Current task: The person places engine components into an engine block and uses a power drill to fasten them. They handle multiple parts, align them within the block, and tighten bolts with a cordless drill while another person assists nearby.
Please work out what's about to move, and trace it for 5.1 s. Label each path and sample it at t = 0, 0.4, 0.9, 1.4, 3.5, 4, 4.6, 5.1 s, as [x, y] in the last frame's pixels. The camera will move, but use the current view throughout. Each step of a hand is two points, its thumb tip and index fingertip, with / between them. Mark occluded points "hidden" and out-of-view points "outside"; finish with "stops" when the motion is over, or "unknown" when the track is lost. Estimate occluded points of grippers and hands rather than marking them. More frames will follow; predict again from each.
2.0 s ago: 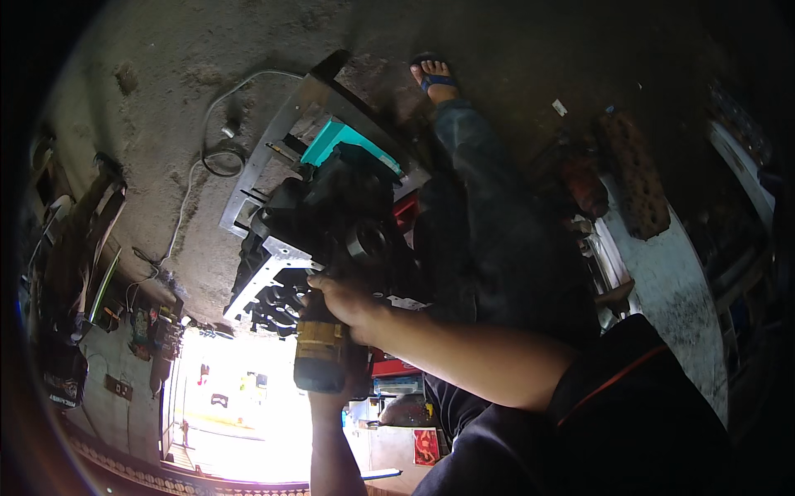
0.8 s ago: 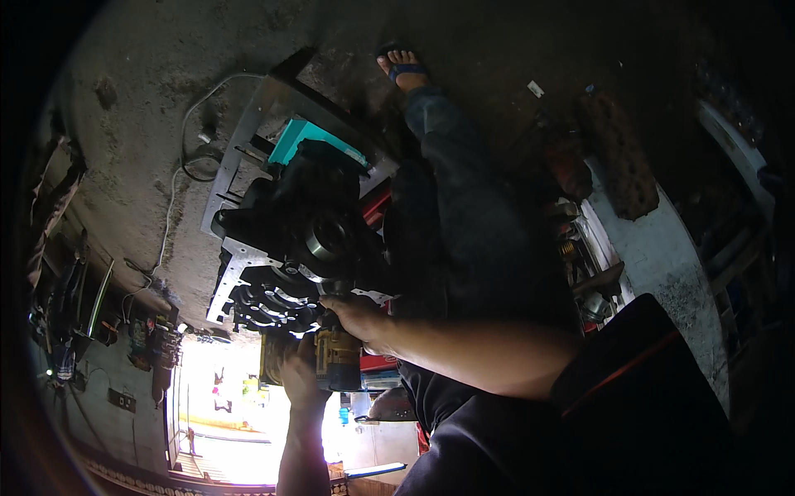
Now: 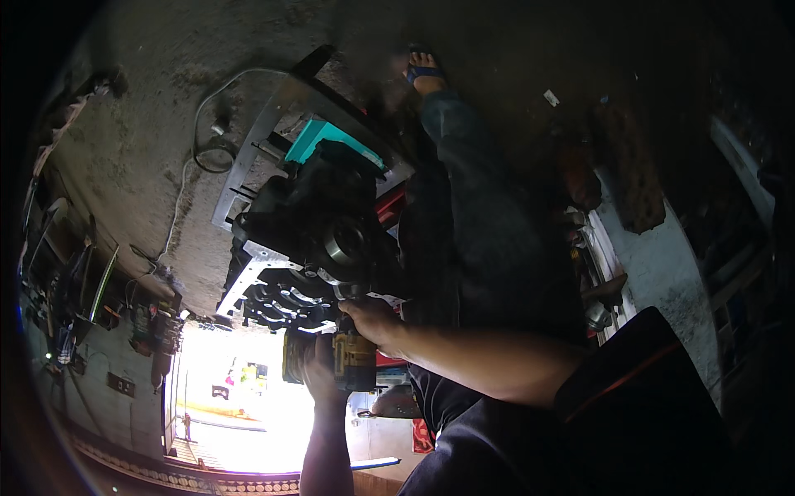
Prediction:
yellow and black cordless impact driver: [349, 356] [367, 331] [369, 369] [373, 427] outside outside outside outside
left hand: [346, 348]/[331, 334] [354, 338]/[347, 326] [393, 366]/[370, 354] [423, 443]/[394, 435] outside outside outside outside/[456, 493]
right hand: [339, 301]/[338, 311] [352, 282]/[348, 294] [329, 293]/[342, 304] [287, 433]/[311, 432] outside outside outside outside

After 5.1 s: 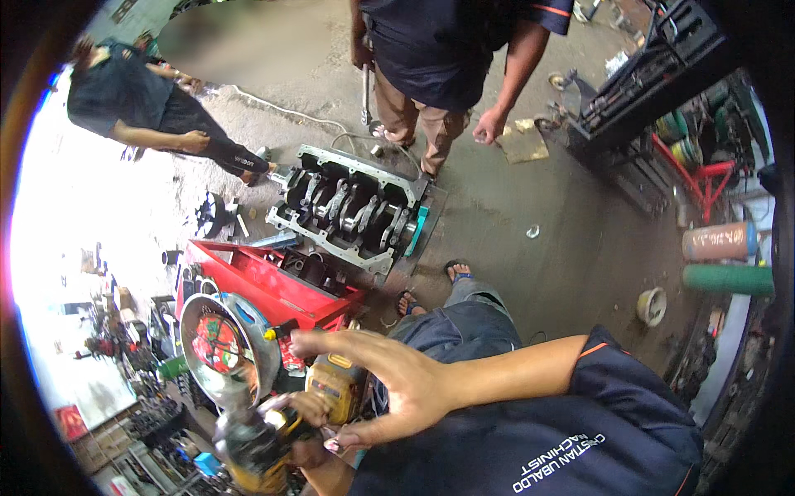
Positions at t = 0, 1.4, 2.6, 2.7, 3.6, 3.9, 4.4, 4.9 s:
yellow and black cordless impact driver: [265, 448] [339, 235] [352, 205] [351, 211] [310, 238] [276, 223] [262, 228] [260, 226]
left hand: [304, 441]/[284, 390] [336, 251]/[339, 240] [341, 229]/[341, 217] [337, 226]/[342, 210] [325, 259]/[321, 250] [291, 242]/[288, 233] [269, 249]/[267, 244] [268, 243]/[267, 239]
right hand: [344, 432]/[301, 336] [373, 231]/[354, 225] [387, 207]/[374, 202] [386, 208]/[376, 203] [337, 212]/[321, 216] [298, 202]/[286, 209] [288, 211]/[274, 215] [289, 211]/[274, 215]

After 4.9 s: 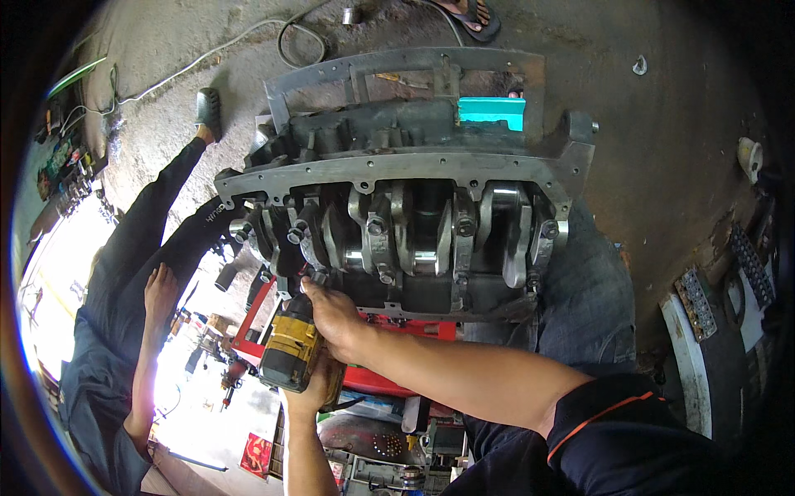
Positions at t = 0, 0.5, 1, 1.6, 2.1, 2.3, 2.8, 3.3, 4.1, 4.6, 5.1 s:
yellow and black cordless impact driver: [292, 343] [244, 331] [245, 317] [247, 320] [287, 391] [284, 400] [296, 393] [292, 391] [296, 397] [318, 400] [430, 354]
left hand: [323, 353]/[315, 341] [284, 349]/[280, 333] [256, 327]/[248, 306] [283, 347]/[276, 330] [321, 398]/[314, 383] [320, 394]/[317, 386] [325, 385]/[321, 380] [324, 384]/[333, 388] [330, 392]/[335, 392] [355, 399]/[351, 388] [448, 371]/[432, 345]
right hand: [304, 280]/[289, 293] [270, 249]/[266, 258] [277, 249]/[257, 257] [277, 244]/[264, 257] [272, 324]/[276, 330] [254, 341]/[284, 302] [260, 299]/[278, 240] [322, 329]/[332, 252] [410, 330]/[466, 256] [409, 365]/[434, 303] [431, 317]/[419, 317]

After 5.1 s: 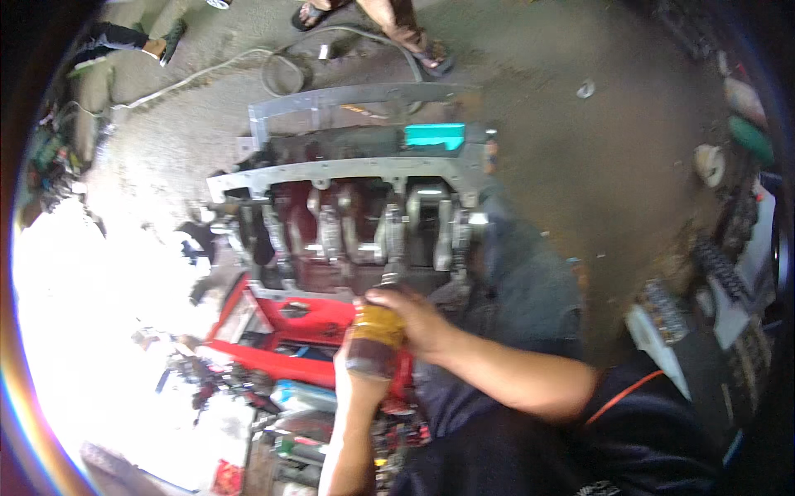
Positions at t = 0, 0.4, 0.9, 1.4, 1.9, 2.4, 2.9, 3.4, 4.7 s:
yellow and black cordless impact driver: [376, 331] [375, 324] [368, 323] [368, 335] [350, 284] [352, 276] [351, 276] [352, 289] [544, 370]
left hand: [395, 351]/[380, 326] [365, 334]/[350, 309] [365, 331]/[348, 322] [367, 349]/[349, 329] [335, 294]/[326, 262] [339, 298]/[332, 266] [351, 294]/[341, 273] [356, 312]/[341, 292] [393, 252]/[373, 257]
right hand: [374, 292]/[365, 296] [382, 276]/[364, 284] [369, 272]/[363, 276] [363, 280]/[357, 288] [364, 225]/[352, 230] [375, 222]/[360, 224] [371, 221]/[356, 228] [365, 235]/[349, 242] [564, 421]/[517, 380]

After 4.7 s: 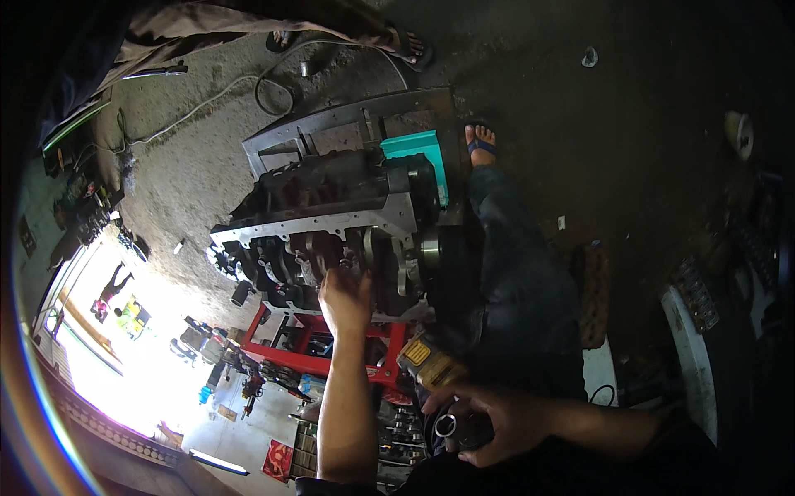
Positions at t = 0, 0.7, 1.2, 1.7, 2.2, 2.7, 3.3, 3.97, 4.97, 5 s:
yellow and black cordless impact driver: [457, 409] [453, 408] [452, 406] [458, 400] [450, 413] [466, 414] [448, 434] [366, 412] stops
left hand: [367, 276]/[349, 282] [372, 289]/[357, 299] [373, 271]/[345, 278] [366, 270]/[349, 283] [381, 297]/[353, 280] [433, 399]/[427, 371] [454, 405]/[442, 383] [398, 401]/[389, 383] stops
right hand: [466, 458]/[428, 413] [460, 453]/[426, 413] [459, 450]/[427, 412] [460, 442]/[431, 404] [456, 455]/[424, 422] [467, 456]/[437, 425] [419, 448]/[408, 421] [336, 399]/[351, 376] [344, 411]/[359, 383] [345, 414]/[360, 386]

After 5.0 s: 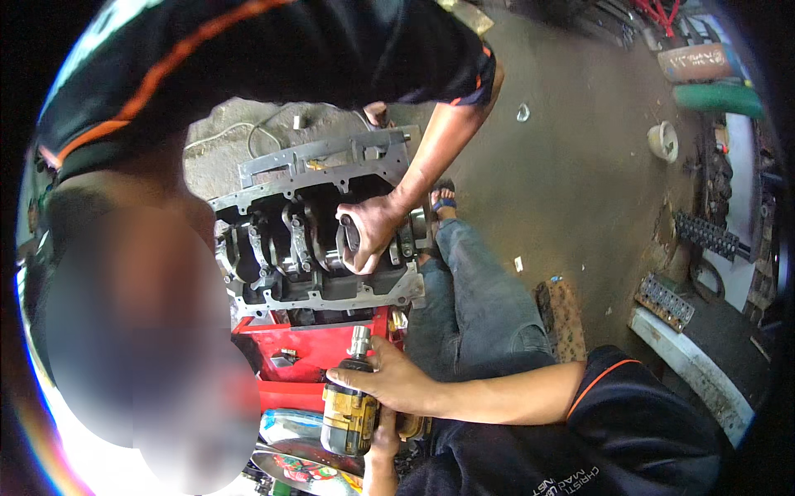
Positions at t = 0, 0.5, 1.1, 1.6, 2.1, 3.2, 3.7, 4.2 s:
yellow and black cordless impact driver: [350, 407] [348, 469] outside outside outside [332, 328] [333, 319] [336, 315]
left hand: [376, 414]/[371, 393] [394, 439]/[362, 417] [436, 460]/[380, 462] [458, 450]/[403, 452] [399, 463]/[353, 444] [358, 351]/[342, 339] [339, 343]/[330, 325] [342, 333]/[331, 317]
right hand: [330, 373]/[346, 355] [318, 470]/[314, 420] outside/[346, 477] outside/[362, 486] outside/[310, 447] [331, 279]/[324, 291] [336, 268]/[325, 278] [342, 263]/[326, 277]

